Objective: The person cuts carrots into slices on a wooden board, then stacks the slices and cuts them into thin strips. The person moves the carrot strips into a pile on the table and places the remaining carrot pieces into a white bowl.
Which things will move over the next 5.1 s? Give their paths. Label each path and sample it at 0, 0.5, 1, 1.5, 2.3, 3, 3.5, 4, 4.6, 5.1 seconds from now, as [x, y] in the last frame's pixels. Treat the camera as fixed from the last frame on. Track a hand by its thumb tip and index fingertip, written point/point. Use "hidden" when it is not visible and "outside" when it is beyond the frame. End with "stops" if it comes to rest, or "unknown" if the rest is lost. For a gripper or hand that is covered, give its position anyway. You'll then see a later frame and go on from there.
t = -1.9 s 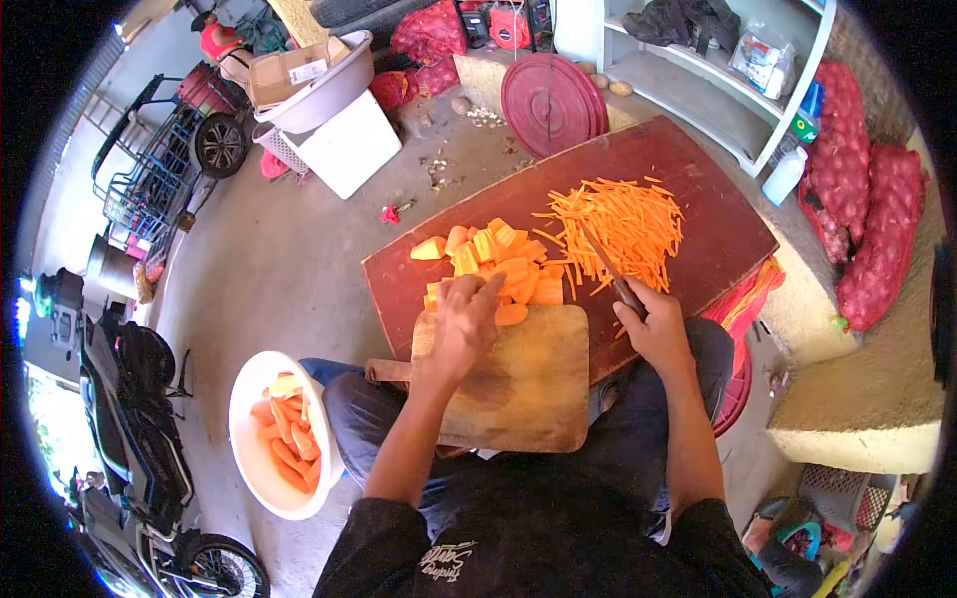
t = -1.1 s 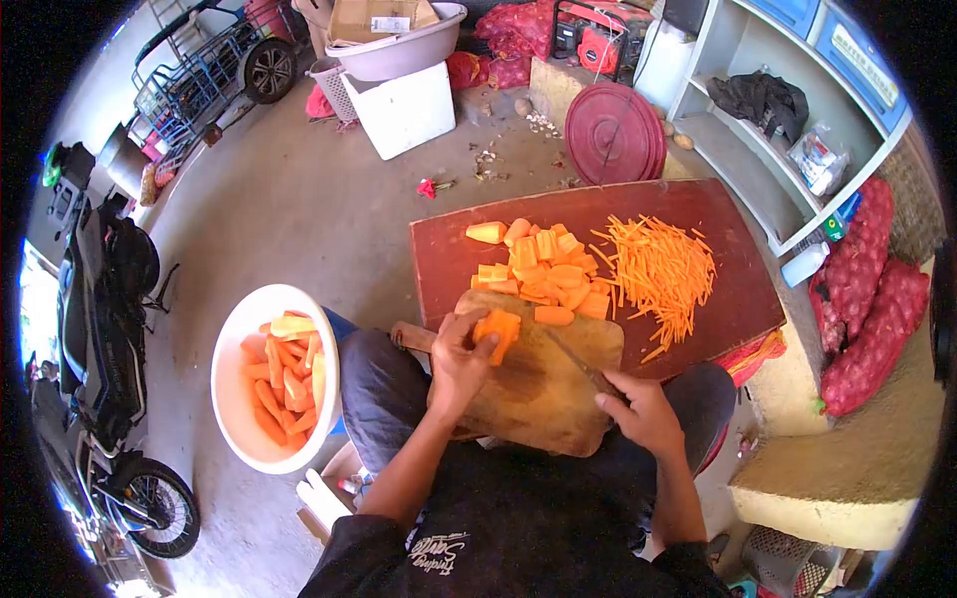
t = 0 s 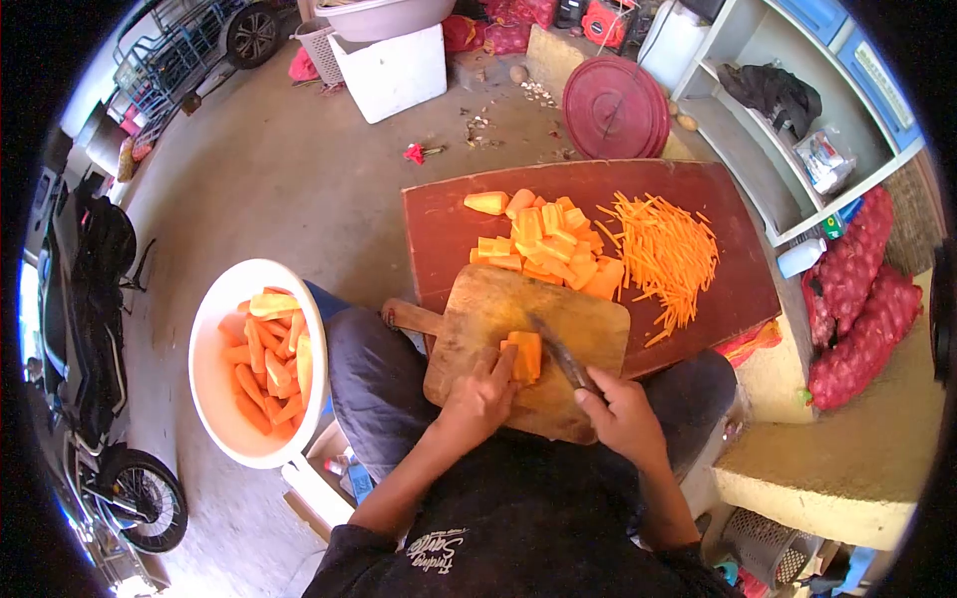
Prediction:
cleaver with patterned blade and wooden handle: [561, 356] [548, 366] [557, 365] [563, 395] [550, 370] [543, 378] [543, 380] [533, 365] [530, 363] [519, 349]
left hand: [512, 385]/[513, 345] [516, 383]/[511, 341] [524, 383]/[524, 352] [522, 382]/[530, 352] [512, 388]/[527, 354] [501, 385]/[521, 357] [508, 392]/[527, 366] [514, 388]/[529, 365] [510, 387]/[526, 359] [509, 387]/[521, 359]
right hand: [580, 393]/[582, 375] [562, 397]/[560, 365] [577, 401]/[578, 369] [578, 439]/[582, 404] [567, 411]/[569, 385] [558, 422]/[560, 392] [562, 428]/[564, 396] [549, 407]/[552, 375] [548, 399]/[549, 372] [538, 387]/[538, 360]

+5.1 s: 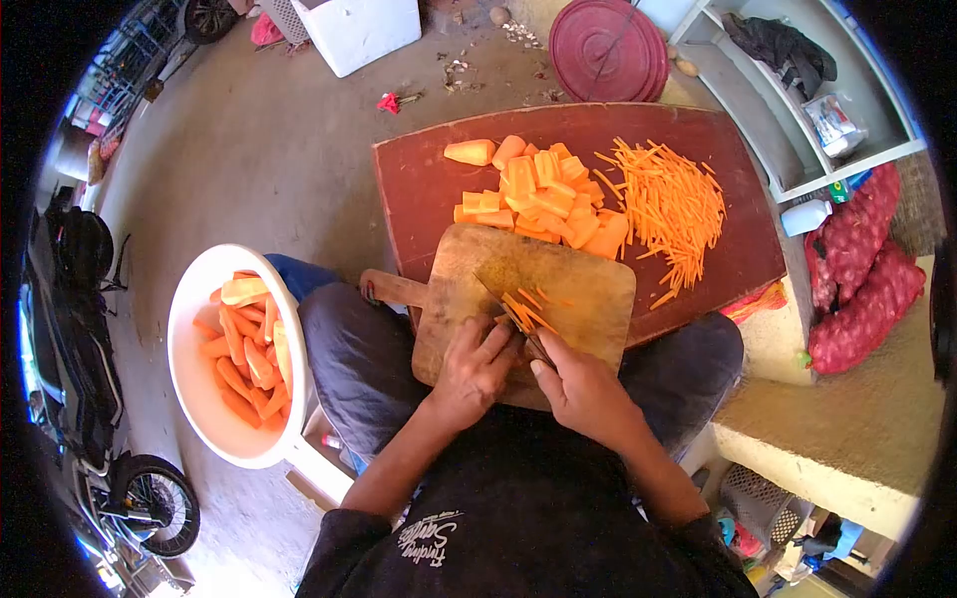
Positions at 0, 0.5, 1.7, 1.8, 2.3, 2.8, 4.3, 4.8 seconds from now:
cleaver with patterned blade and wooden handle: [516, 323] [527, 341] [526, 348] [513, 326] [529, 348] [528, 353] [511, 350] [514, 341]
left hand: [506, 364]/[519, 333] [504, 374]/[511, 342] [497, 370]/[510, 341] [498, 370]/[511, 340] [494, 368]/[505, 338] [487, 366]/[503, 338] [487, 364]/[498, 345] [480, 356]/[493, 340]
right hand: [539, 366]/[537, 333] [541, 384]/[544, 350] [538, 381]/[539, 354] [536, 375]/[538, 350] [547, 386]/[546, 359] [547, 391]/[547, 359] [522, 379]/[528, 353] [538, 384]/[539, 358]

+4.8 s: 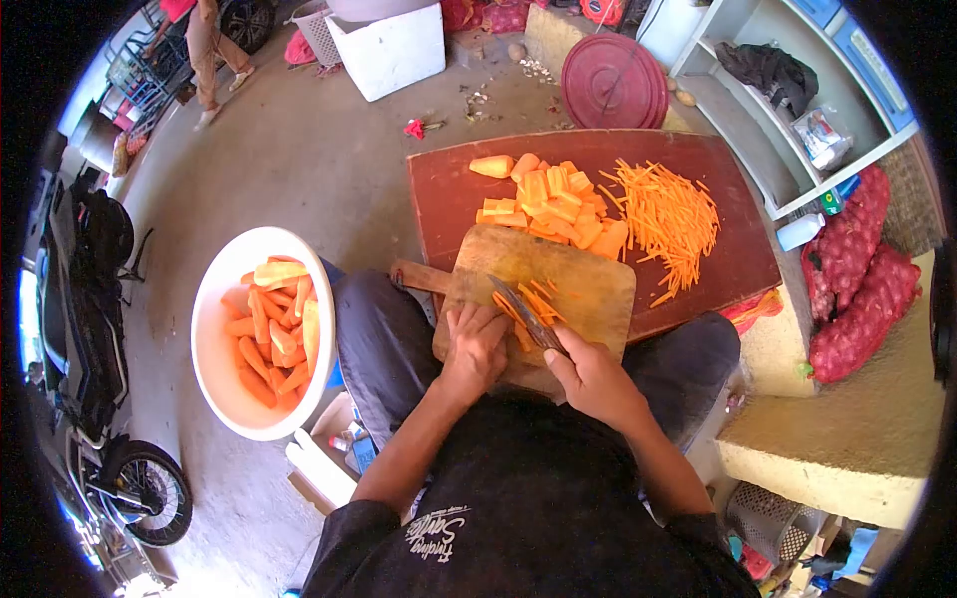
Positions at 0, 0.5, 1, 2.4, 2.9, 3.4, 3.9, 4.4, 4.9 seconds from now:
cleaver with patterned blade and wooden handle: [528, 315] [527, 328] [542, 324] [533, 337] [537, 325] [533, 329] [555, 327] [575, 345] [587, 341]
bunch of thin carrot strips: [540, 303] [540, 303] [540, 303] [540, 303] [540, 303] [540, 303] [540, 303] [551, 305] [559, 301]
left hand: [496, 338]/[508, 322] [498, 336]/[509, 320] [503, 328]/[512, 308] [508, 337]/[513, 327] [514, 335]/[517, 323] [509, 342]/[512, 332] [504, 331]/[510, 309] [545, 339]/[549, 289] [567, 344]/[569, 292]
right hand: [549, 353]/[550, 333] [549, 361]/[552, 352] [565, 365]/[561, 343] [544, 368]/[551, 352] [558, 363]/[557, 349] [550, 365]/[551, 346] [576, 369]/[575, 349] [572, 387]/[562, 354] [587, 386]/[573, 353]

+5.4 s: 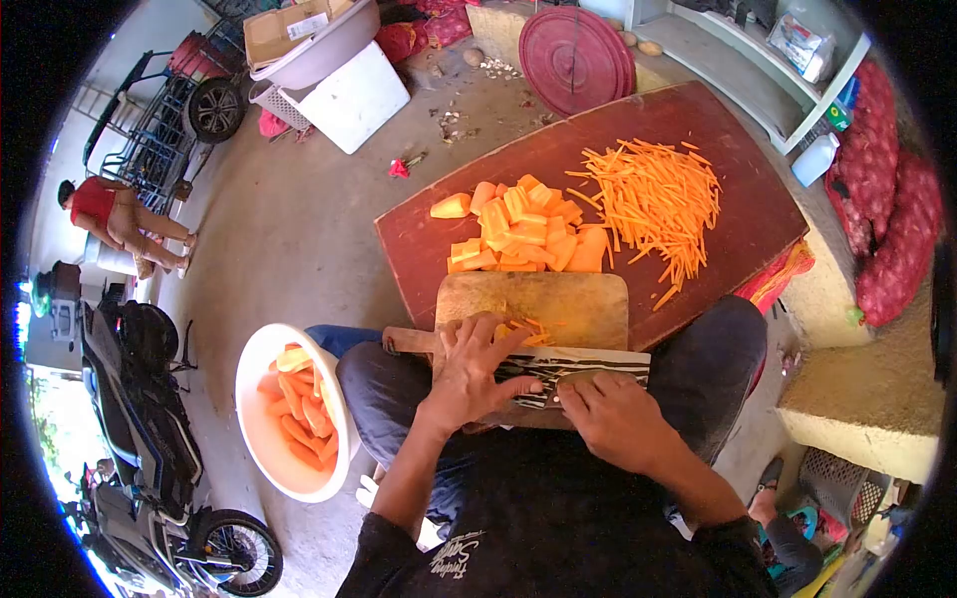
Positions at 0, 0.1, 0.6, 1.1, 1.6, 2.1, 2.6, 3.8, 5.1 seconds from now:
cleaver with patterned blade and wooden handle: [571, 371] [564, 378] [551, 379] [598, 337] [533, 360] [642, 270] [688, 197] [559, 329] [537, 376]
bunch of thin carrot strips: [523, 329] [525, 333] [529, 334] [526, 347] [523, 344] [629, 233] [660, 192] hidden hidden
left hand: [536, 382]/[523, 331] [531, 367]/[517, 318] [516, 339]/[514, 304] [524, 364]/[491, 320] [540, 347]/[500, 305] [644, 234]/[625, 187] [661, 207]/[660, 179] [510, 383]/[510, 365] [510, 385]/[514, 368]
right hand: [575, 418]/[569, 391] [571, 419]/[560, 393] [558, 425]/[551, 398] [629, 350]/[619, 354] [546, 376]/[540, 388] [666, 260]/[647, 276] [706, 218]/[692, 221] [592, 364]/[586, 350] [564, 419]/[569, 398]

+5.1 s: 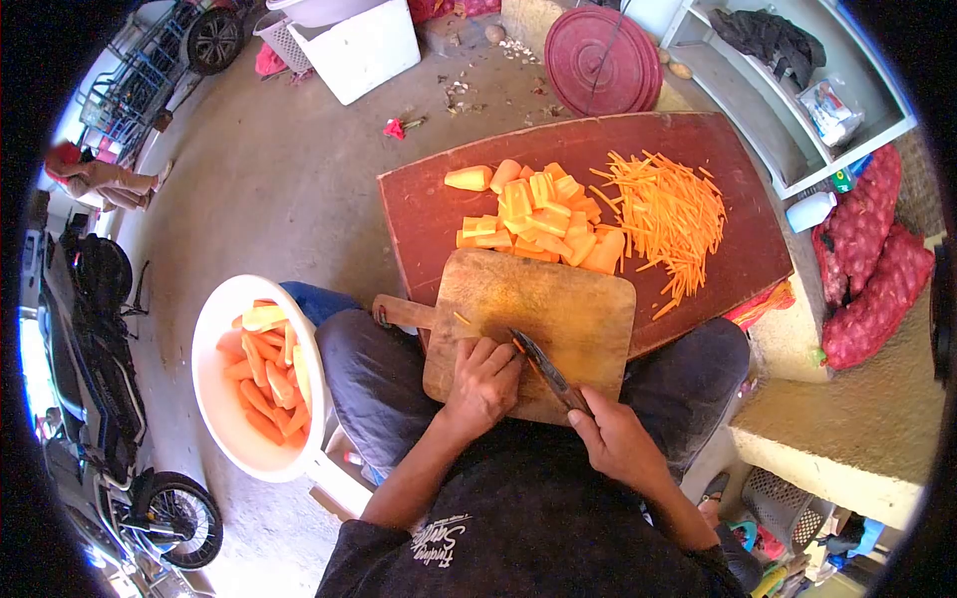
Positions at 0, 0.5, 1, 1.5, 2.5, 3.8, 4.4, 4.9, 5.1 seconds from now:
cleaver with patterned blade and wooden handle: [547, 369] [557, 350] [573, 369] [617, 360] [567, 360] [689, 236] [686, 241] [679, 246] [661, 253]
stack of carrot slices: hidden hidden hidden hidden hidden [584, 227] [588, 244] [563, 254] [541, 309]
left hand: [513, 375]/[522, 358] [510, 362]/[509, 350] [490, 357]/[492, 338] [588, 330]/[598, 282] [468, 355]/[469, 324] [592, 249]/[594, 221] [583, 264]/[598, 233] [568, 275]/[565, 237] [545, 326]/[540, 295]
right hand: [573, 415]/[576, 395] [584, 390]/[580, 376] [599, 410]/[595, 394] [630, 413]/[631, 375] [604, 380]/[589, 374] [700, 271]/[699, 252] [697, 281]/[698, 261] [692, 286]/[692, 264] [675, 294]/[676, 270]

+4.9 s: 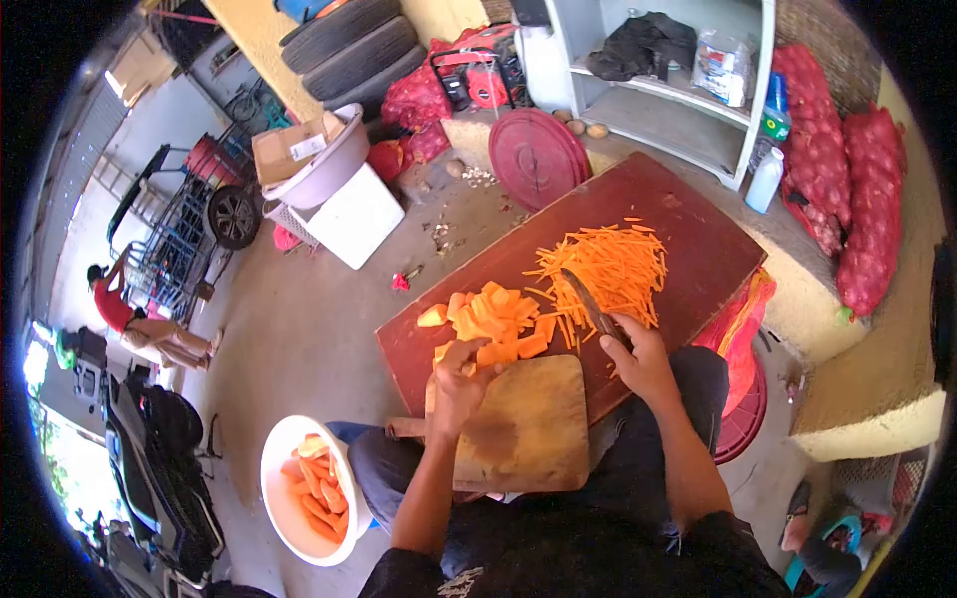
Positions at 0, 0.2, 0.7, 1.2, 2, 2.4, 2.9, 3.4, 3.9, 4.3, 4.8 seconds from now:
cleaver with patterned blade and wooden handle: [591, 306] [579, 320] [523, 422] [494, 433] [523, 427] [530, 431] [530, 431] [530, 431] [530, 431] [522, 424] [520, 433]
stack of carrot slices: [490, 354] [487, 401] [470, 431] [470, 446] [476, 441] [477, 441] [481, 442] [479, 443] [476, 444] stops
left hand: [501, 368]/[488, 341] [495, 413]/[483, 390] [475, 449]/[455, 414] [479, 462]/[457, 427] [481, 462]/[467, 433] [486, 459]/[468, 435] [491, 461]/[472, 435] [489, 463]/[471, 436] [488, 463]/[469, 436] [479, 454]/[466, 437] [460, 448]/[457, 437]
right hand: [603, 337]/[608, 317] [592, 350]/[595, 328] [544, 451]/[545, 427] [509, 457]/[513, 432] [542, 466]/[529, 438] [549, 595]/[545, 581] [508, 593]/outside outside outside [553, 473]/[537, 441] [534, 456]/[538, 438]

